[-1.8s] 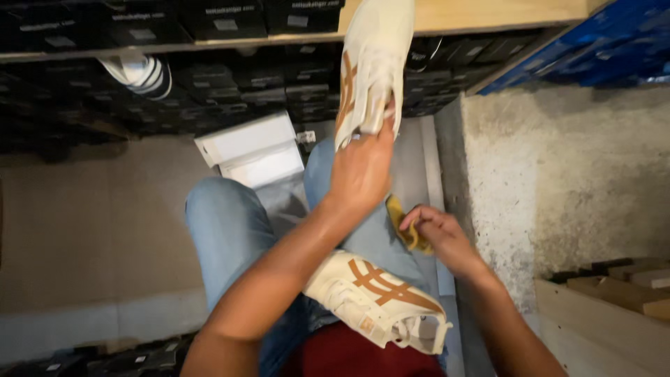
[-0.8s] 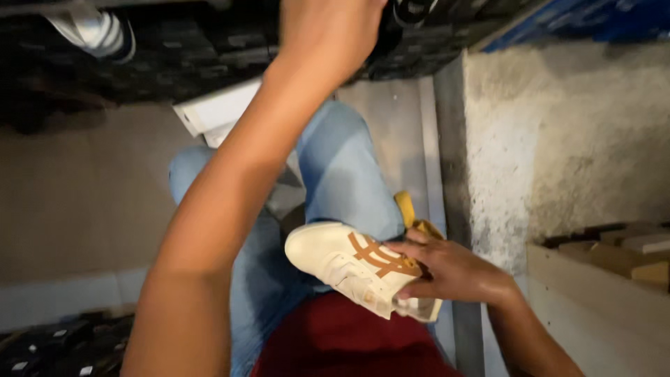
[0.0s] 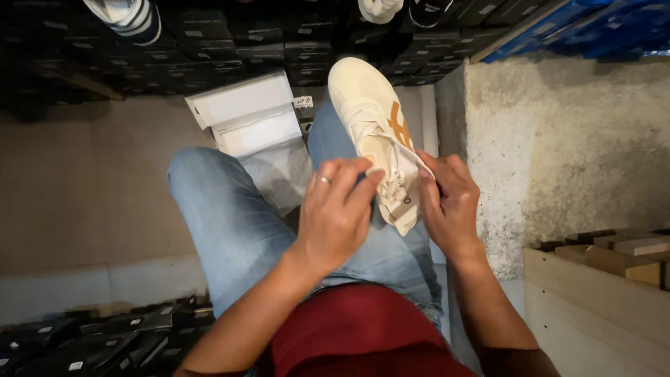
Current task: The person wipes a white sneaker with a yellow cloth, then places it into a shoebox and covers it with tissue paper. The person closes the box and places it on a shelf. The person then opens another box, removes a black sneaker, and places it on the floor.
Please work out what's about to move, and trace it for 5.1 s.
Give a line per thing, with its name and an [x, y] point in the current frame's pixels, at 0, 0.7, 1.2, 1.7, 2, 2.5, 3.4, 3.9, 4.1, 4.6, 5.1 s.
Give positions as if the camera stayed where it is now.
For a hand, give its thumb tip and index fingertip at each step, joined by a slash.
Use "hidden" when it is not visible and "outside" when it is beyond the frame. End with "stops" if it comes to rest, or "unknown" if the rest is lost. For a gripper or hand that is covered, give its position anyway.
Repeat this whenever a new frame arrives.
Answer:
white sneaker with tan stripes: [379, 138] [364, 149] [349, 146] [352, 145] [357, 140] [360, 132] [368, 121] [369, 120] [384, 108] [410, 123] [379, 162]
yellow cloth: [430, 205] [430, 205] [430, 205] [430, 205] [430, 205] hidden hidden hidden hidden [433, 181] [430, 187]
left hand: [371, 193]/[384, 180] [358, 182]/[359, 183] [329, 143]/[330, 145] [344, 157]/[331, 132] [353, 158]/[345, 124] [358, 151]/[357, 124] [388, 192]/[381, 172] [390, 175]/[397, 175] [395, 164]/[395, 161] [398, 136]/[407, 136] [401, 165]/[378, 166]
right hand: [425, 178]/[420, 157] [405, 180]/[402, 161] [390, 175]/[385, 162] [388, 176]/[385, 163] [379, 171]/[389, 141] [370, 145]/[382, 136] [386, 132]/[377, 109] [389, 142]/[387, 114] [391, 148]/[393, 113] [450, 169]/[452, 141] [435, 159]/[441, 136]

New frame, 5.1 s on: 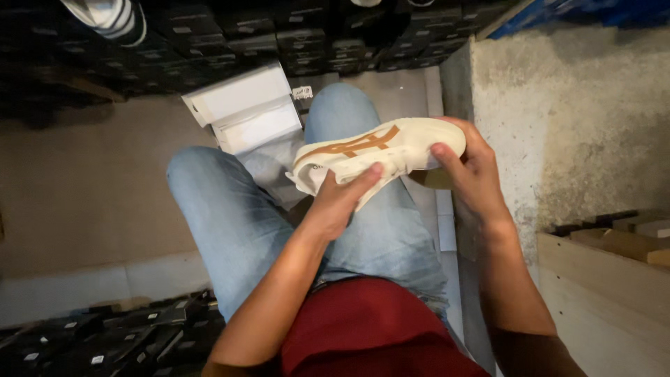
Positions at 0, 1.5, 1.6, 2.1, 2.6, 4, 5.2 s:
white sneaker with tan stripes: [375, 155] [370, 174] [371, 175] [361, 150] [338, 165] [336, 156] [362, 131]
yellow cloth: [431, 178] [424, 195] [425, 195] [432, 188] [430, 152] [403, 121] [430, 73]
left hand: [394, 159]/[375, 160] [390, 202]/[382, 184] [382, 197]/[378, 176] [357, 165]/[353, 145] [370, 192]/[347, 170] [374, 169]/[367, 153] [358, 132]/[355, 124]
right hand: [433, 150]/[440, 125] [447, 161]/[445, 157] [450, 161]/[446, 155] [449, 192]/[453, 167] [443, 152]/[453, 141] [428, 112]/[424, 106] [444, 82]/[438, 70]

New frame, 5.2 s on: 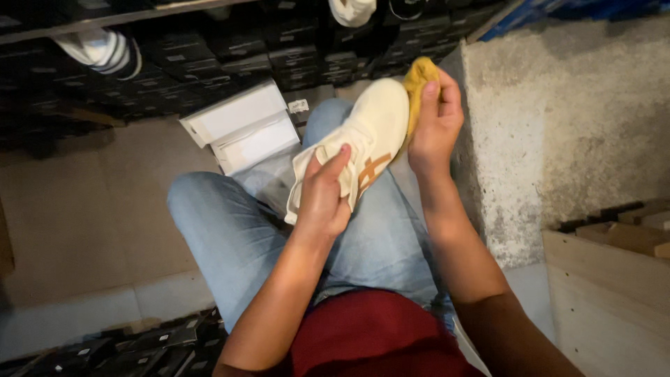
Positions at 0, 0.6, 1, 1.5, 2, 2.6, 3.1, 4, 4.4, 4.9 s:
white sneaker with tan stripes: [356, 147] [371, 131] [340, 127] [336, 104] [327, 85] [404, 68] [409, 72] [367, 74] [344, 75] [317, 84]
yellow cloth: [419, 84] [410, 100] [383, 150] [390, 135] [381, 105] [399, 182] [400, 181] [405, 173] [397, 163] [391, 168]
left hand: [351, 148]/[348, 139] [356, 133]/[369, 130] [329, 135]/[355, 129] [323, 110]/[350, 102] [310, 91]/[339, 80] [364, 64]/[400, 48] [426, 152]/[414, 120] [388, 118]/[391, 107] [361, 103]/[361, 90] [338, 105]/[340, 99]
right hand: [433, 92]/[427, 81] [419, 117]/[420, 90] [387, 175]/[380, 157] [387, 172]/[378, 151] [382, 150]/[372, 125] [427, 160]/[406, 128] [415, 165]/[418, 120] [413, 165]/[416, 154] [403, 186]/[392, 170] [396, 187]/[383, 169]

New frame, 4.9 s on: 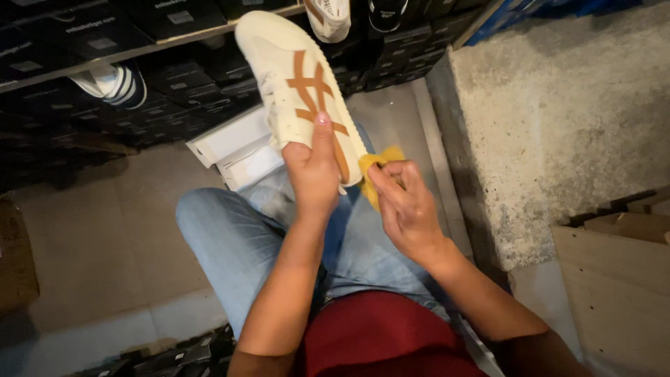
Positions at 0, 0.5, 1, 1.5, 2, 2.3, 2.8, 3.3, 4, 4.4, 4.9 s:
white sneaker with tan stripes: [301, 99] [302, 105] [377, 147] [328, 151] [326, 156] [321, 180] [315, 186] [317, 191] [312, 199] stops
yellow cloth: [377, 172] [376, 176] [437, 133] [362, 173] [366, 157] [388, 185] [344, 163] [350, 185] [374, 187] [394, 188] [376, 186]
left hand: [321, 117]/[324, 111] [309, 106]/[308, 103] [406, 178]/[384, 133] [308, 131]/[309, 125] [289, 151]/[309, 138] [256, 156]/[299, 152] [292, 170]/[302, 160] [281, 182]/[292, 170] [258, 192]/[277, 176] [248, 199]/[275, 182] [250, 195]/[277, 180]
right hand: [384, 190]/[370, 173] [388, 193]/[381, 173] [438, 150]/[438, 127] [374, 195]/[359, 172] [374, 187]/[351, 176] [409, 187]/[383, 192] [354, 193]/[321, 180] [356, 205]/[327, 196] [378, 212]/[344, 202] [402, 217]/[372, 200] [391, 211]/[363, 195]

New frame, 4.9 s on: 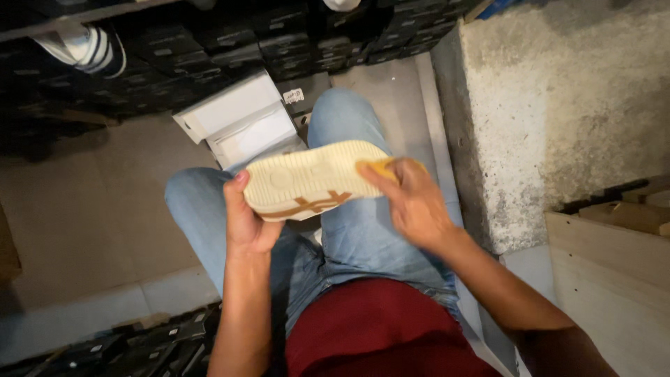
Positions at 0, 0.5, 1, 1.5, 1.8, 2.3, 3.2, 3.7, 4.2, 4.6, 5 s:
white sneaker with tan stripes: [314, 181] [317, 155] [336, 106] [326, 114] [342, 148] [351, 152] [358, 151] [288, 138] [262, 147] [253, 159] [233, 149]
yellow cloth: [383, 170] [372, 136] [409, 167] [409, 130] [394, 62] [486, 125] outside outside outside stops
left hand: [247, 176]/[276, 159] [234, 141]/[275, 131] [285, 144]/[276, 129] [349, 152]/[334, 143] [330, 143]/[334, 137] [320, 143]/[325, 139] [323, 162]/[329, 161] [254, 168]/[260, 159] [235, 178]/[241, 167] [253, 176]/[260, 178] [231, 175]/[237, 178]
right hand: [398, 197]/[369, 179] [370, 180]/[367, 139] [394, 140]/[382, 132] [384, 132]/[397, 127] [411, 102]/[393, 83] [510, 103]/[484, 92] outside outside outside [315, 108]/[298, 118] [298, 124]/[290, 123]

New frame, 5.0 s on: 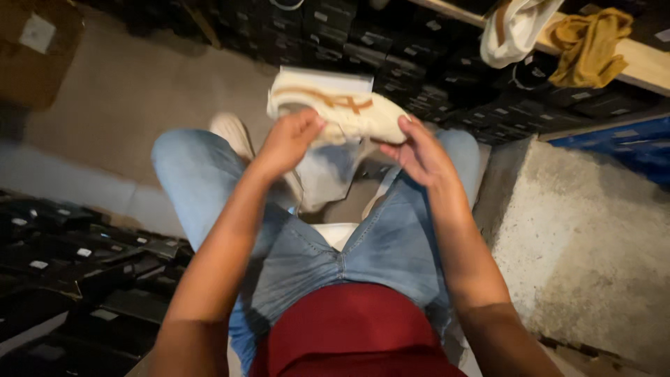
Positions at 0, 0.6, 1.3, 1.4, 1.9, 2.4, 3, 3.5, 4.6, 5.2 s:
white sneaker with tan stripes: [337, 110] [319, 105] [318, 112] [317, 112] [314, 114] [311, 113] [313, 118] [314, 114] [317, 120] [313, 125]
shoebox with white interior: [327, 84] [327, 84] [327, 84] [327, 84] [327, 84] [327, 84] [317, 98] [317, 95] [320, 99] [311, 108]
left hand: [322, 127]/[322, 134] [286, 90]/[279, 87] [296, 103]/[285, 102] [294, 104]/[284, 102] [296, 110]/[286, 105] [290, 110]/[284, 106] [290, 112]/[289, 110] [287, 106]/[288, 105] [307, 113]/[300, 117] [302, 125]/[294, 122]
right hand: [400, 122]/[390, 119] [364, 101]/[360, 96] [348, 119]/[354, 111] [347, 120]/[350, 109] [346, 122]/[342, 102] [342, 123]/[341, 102] [337, 126]/[339, 108] [342, 118]/[343, 106] [338, 111]/[347, 121] [338, 132]/[329, 121]

